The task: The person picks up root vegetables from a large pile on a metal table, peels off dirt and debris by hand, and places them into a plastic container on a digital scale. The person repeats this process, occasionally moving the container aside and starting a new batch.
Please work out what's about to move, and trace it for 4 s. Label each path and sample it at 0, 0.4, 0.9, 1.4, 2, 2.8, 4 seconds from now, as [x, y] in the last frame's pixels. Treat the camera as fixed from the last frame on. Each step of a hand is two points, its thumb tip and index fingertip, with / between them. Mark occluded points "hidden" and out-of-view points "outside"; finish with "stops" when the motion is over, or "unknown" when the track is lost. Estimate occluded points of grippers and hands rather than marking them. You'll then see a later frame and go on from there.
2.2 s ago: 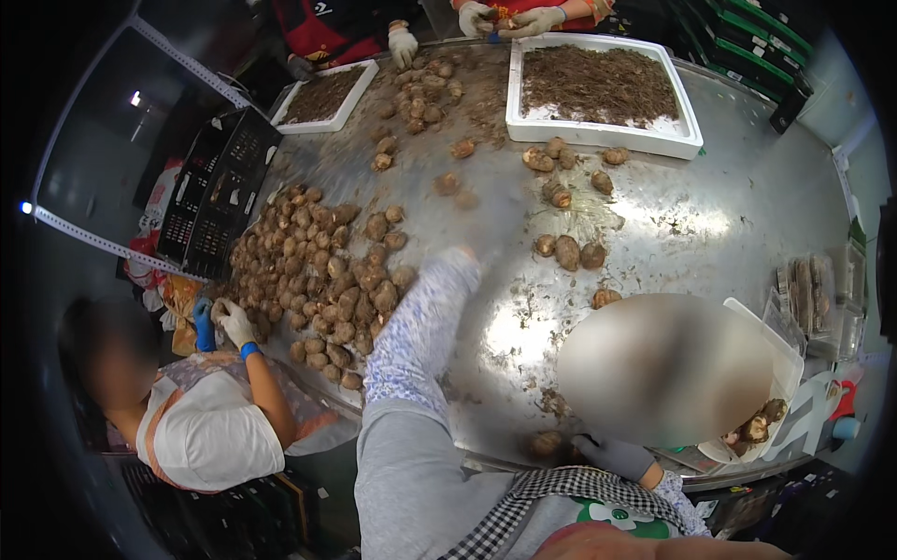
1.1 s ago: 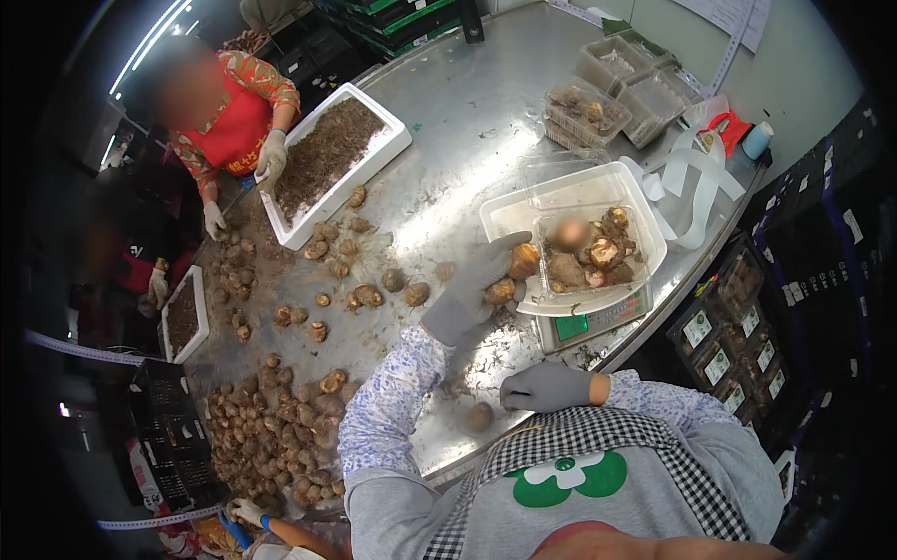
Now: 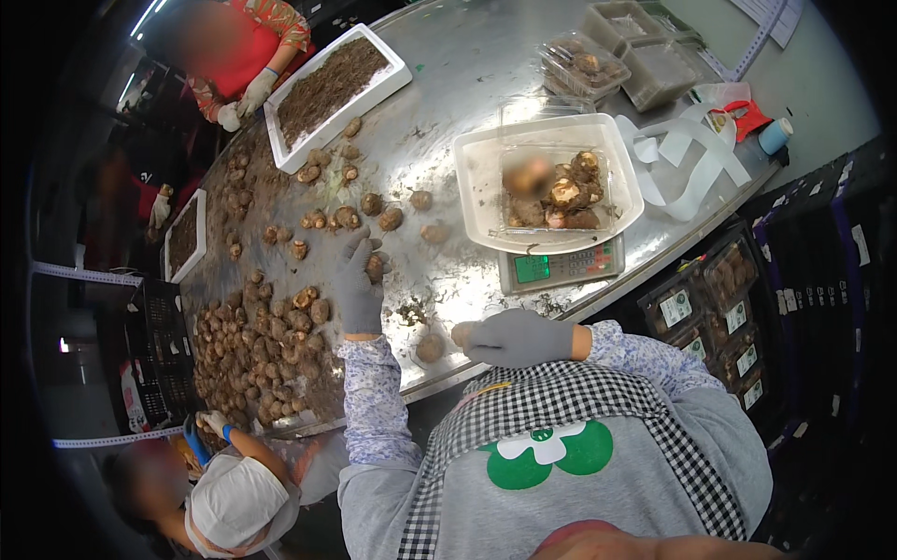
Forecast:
clear plastic clamshell box: [555, 189] [555, 189] [552, 192] [551, 190] [663, 226] [733, 321] hidden
left hand: [364, 243]/[366, 230] [388, 233]/[392, 220] [484, 213]/[477, 194] [495, 224]/[498, 237] [640, 298]/[634, 304] [648, 320]/[648, 319] [503, 206]/[512, 206]
right hand: [476, 355]/[482, 350] [643, 133]/[630, 130] [614, 197]/[606, 180] [609, 223]/[600, 240] [713, 242]/[696, 214] [729, 345]/[741, 330] [644, 73]/[651, 75]

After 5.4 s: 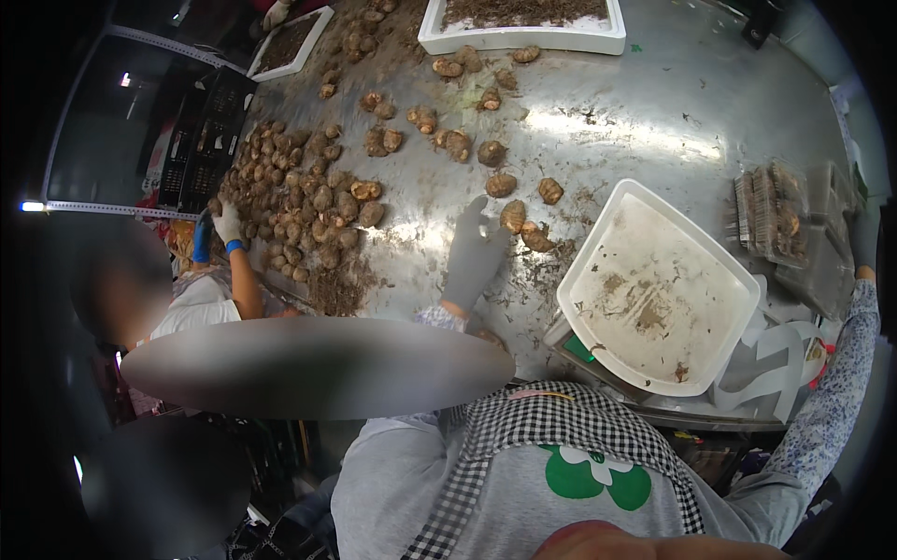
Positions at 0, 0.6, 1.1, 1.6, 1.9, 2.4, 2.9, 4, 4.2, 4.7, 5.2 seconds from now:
clear plastic clamshell box: hidden [675, 299] [657, 316] stops
oval tan taro root: [513, 216] [493, 250] [494, 315] [488, 318] [487, 321] [515, 329] stops
small trimmed taro root: hidden [476, 281] hidden hidden hidden [454, 246] [452, 258] [505, 223] [513, 218] [411, 259] [437, 260]
round brown taro root: [500, 183] [500, 183] [500, 183] [500, 183] [500, 183] [481, 216] [476, 224] [625, 301] stops
knobbly taro root: [537, 238] [537, 238] [537, 238] [537, 238] [537, 238] [532, 234] [515, 267] [647, 342] stops
small round taro root: [551, 190] [551, 190] [551, 190] [551, 190] [551, 190] [551, 190] [551, 190] [554, 192] [536, 188] [429, 219] [453, 221]
hairy brown taro root: [492, 153] [492, 153] [492, 153] [492, 153] [492, 153] [492, 153] [492, 153] [492, 153] [492, 153] [482, 187] [468, 234]
left hand: [510, 228]/[489, 203] [490, 245]/[508, 248] [502, 339]/[506, 285] [463, 302]/[461, 258] [502, 208]/[500, 175] [474, 237]/[491, 218] [470, 249]/[489, 214] [551, 192]/[553, 182] [535, 199]/[537, 195] [412, 215]/[445, 205] [436, 221]/[459, 211]
right hand: [850, 212]/[856, 207] [733, 344]/[719, 324] [695, 386]/[686, 359] [492, 332]/[503, 307] [486, 328]/[510, 328] [522, 259]/[540, 227] [520, 281]/[532, 246] [509, 322]/[504, 303] [511, 279]/[514, 257] [489, 158]/[503, 135] [472, 253]/[494, 217]

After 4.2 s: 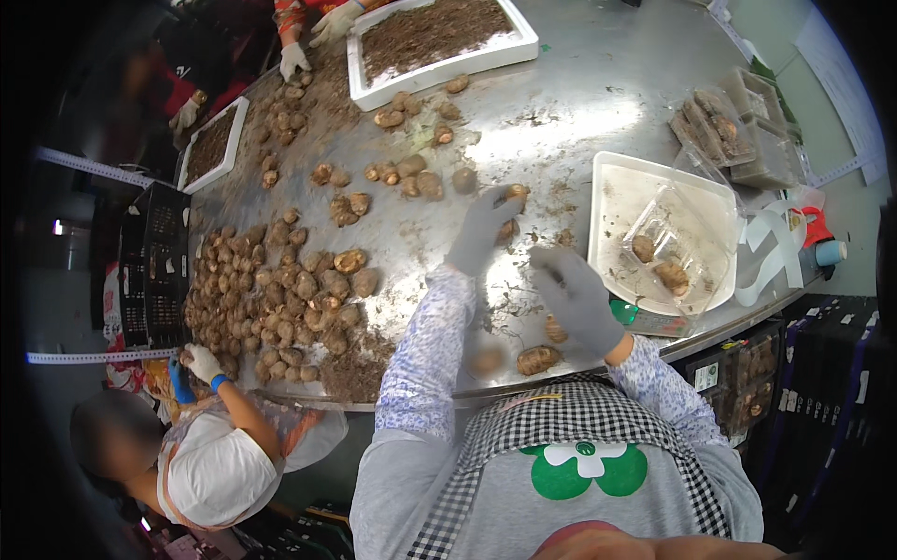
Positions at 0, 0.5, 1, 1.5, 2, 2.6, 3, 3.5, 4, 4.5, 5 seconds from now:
small trimmed taro root: [506, 231] [433, 302] [458, 294] hidden hidden [554, 319] [485, 342] [488, 340] [484, 342] [491, 355] [496, 353]
small round taro root: [516, 196] [438, 257] [461, 250] [569, 268] [685, 239] [674, 247] [667, 252] stops
hairy brown taro root: [464, 179] [473, 210] [485, 253] [618, 301] [704, 295] [632, 310] [575, 319] [501, 329] [508, 326] [506, 323] [536, 292]
left hand: [520, 206]/[518, 203] [419, 258]/[446, 238] [447, 254]/[461, 240] [585, 289]/[574, 248] [681, 282]/[678, 233] [573, 334]/[557, 282] [513, 339]/[480, 287] [516, 335]/[474, 274] [512, 338]/[475, 283] [498, 328]/[488, 284] [528, 297]/[510, 264]
right hand: [541, 277]/[535, 256] [458, 189]/[463, 163] [495, 270]/[502, 228] [607, 318]/[633, 278] [686, 310]/[711, 276] [592, 281]/[590, 279] [499, 337]/[502, 322] [512, 325]/[505, 310] [532, 290]/[530, 283] [523, 270]/[531, 274] [550, 307]/[550, 302]

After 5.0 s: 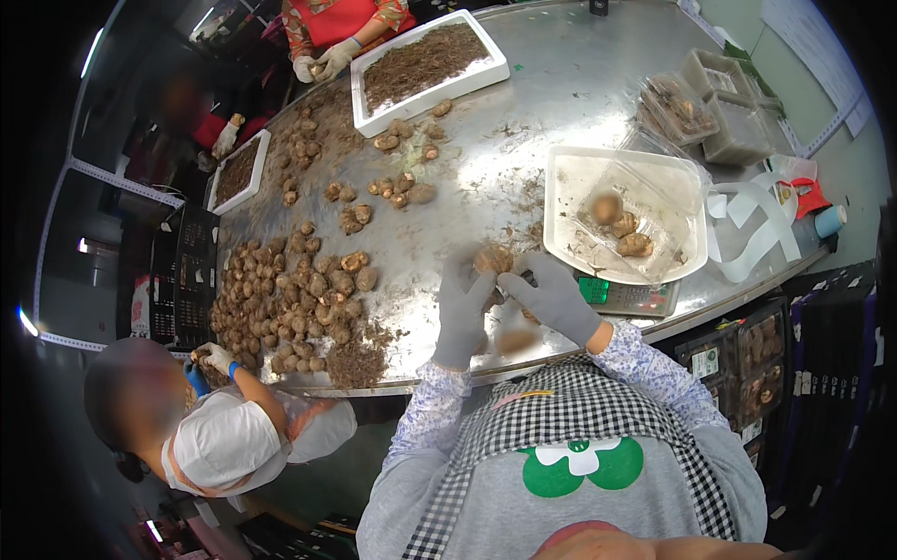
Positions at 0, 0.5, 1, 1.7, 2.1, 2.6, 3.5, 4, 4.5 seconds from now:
hairy brown taro root: [492, 262] [489, 301] hidden hidden hidden hidden hidden hidden hidden
large dark taro root: [421, 193] [421, 193] [421, 193] [421, 193] [421, 193] [452, 216] [499, 258] [514, 263] [658, 234]
left hand: [487, 268]/[476, 245] [485, 318]/[465, 271] [634, 247]/[633, 211] [370, 182]/[359, 174] [406, 188]/[390, 183] [421, 217]/[411, 201] [459, 256]/[460, 267] [462, 250]/[452, 239] [539, 236]/[533, 206]
right hand: [510, 279]/[514, 278] [490, 281]/[487, 279] [518, 301]/[519, 292] [473, 261]/[468, 238] [438, 205]/[429, 178] [469, 208]/[451, 215] [508, 277]/[502, 257] [515, 286]/[526, 241] [654, 252]/[669, 223]

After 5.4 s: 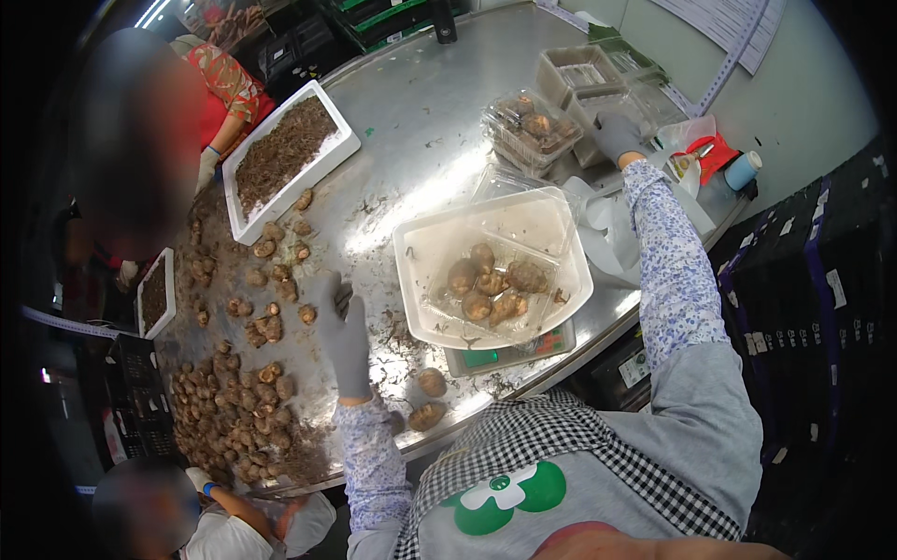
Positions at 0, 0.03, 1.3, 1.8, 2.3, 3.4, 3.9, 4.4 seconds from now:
clear plastic clamshell box: hidden hidden hidden hidden [516, 24] [431, 160] [415, 177] [415, 190]
long ridged taro root: [426, 416] [426, 416] [426, 416] [426, 416] [433, 397] [423, 159] [437, 189] [437, 189]
oval tan taro root: [432, 382] [432, 382] [432, 382] [432, 382] [430, 374] [397, 142] [427, 179] [427, 179]
left hand: [354, 298]/[338, 278] [351, 303]/[337, 285] [344, 345]/[343, 334] [434, 425]/[409, 393] [441, 412]/[428, 384] [433, 177]/[420, 153] [345, 154]/[334, 149] [417, 199]/[410, 179]
right hand: [597, 131]/[601, 125] [595, 131]/[599, 125] [577, 97]/[580, 90] [600, 66]/[603, 57] [555, 24]/[537, 7] [480, 149]/[467, 154] [483, 143]/[466, 141] [372, 191]/[357, 186]

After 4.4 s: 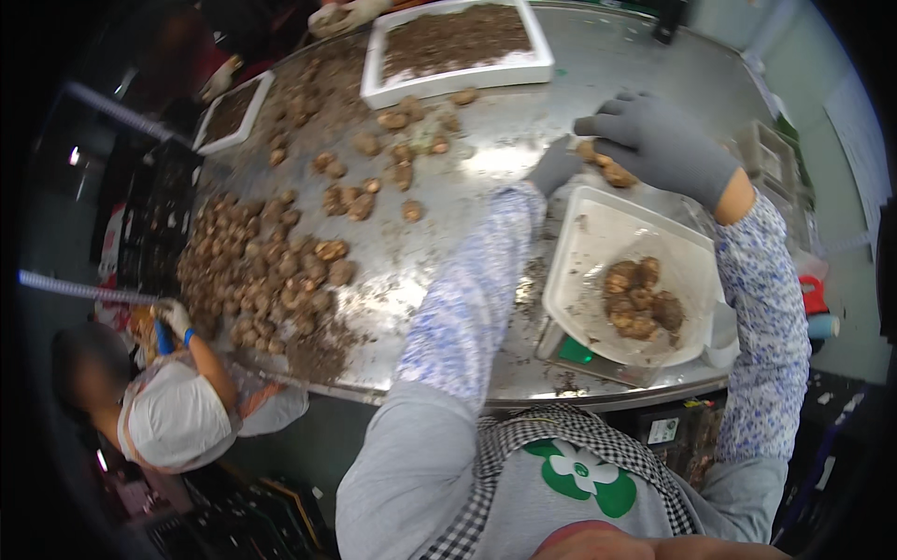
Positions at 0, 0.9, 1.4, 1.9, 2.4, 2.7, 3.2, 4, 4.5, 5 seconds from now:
large oval taro root: hidden [358, 140] [358, 140] [360, 135] [395, 183] [399, 221] [408, 300] [410, 345] [418, 353] [424, 339]
left hand: [585, 167]/[586, 144] [313, 180]/[309, 168] [391, 176]/[388, 151] [346, 200]/[344, 190] [390, 196]/[391, 190] [426, 242]/[432, 241] [410, 284]/[431, 276] [427, 355]/[413, 304] [445, 368]/[427, 310] [440, 354]/[429, 300]
right hand: [605, 146]/[589, 130] [457, 144]/[453, 131] [420, 125]/[418, 118] [379, 138]/[386, 130] [429, 192]/[429, 186] [457, 234]/[441, 230] [436, 307]/[448, 277] [456, 316]/[461, 310] [437, 335]/[443, 327] [453, 323]/[457, 319]

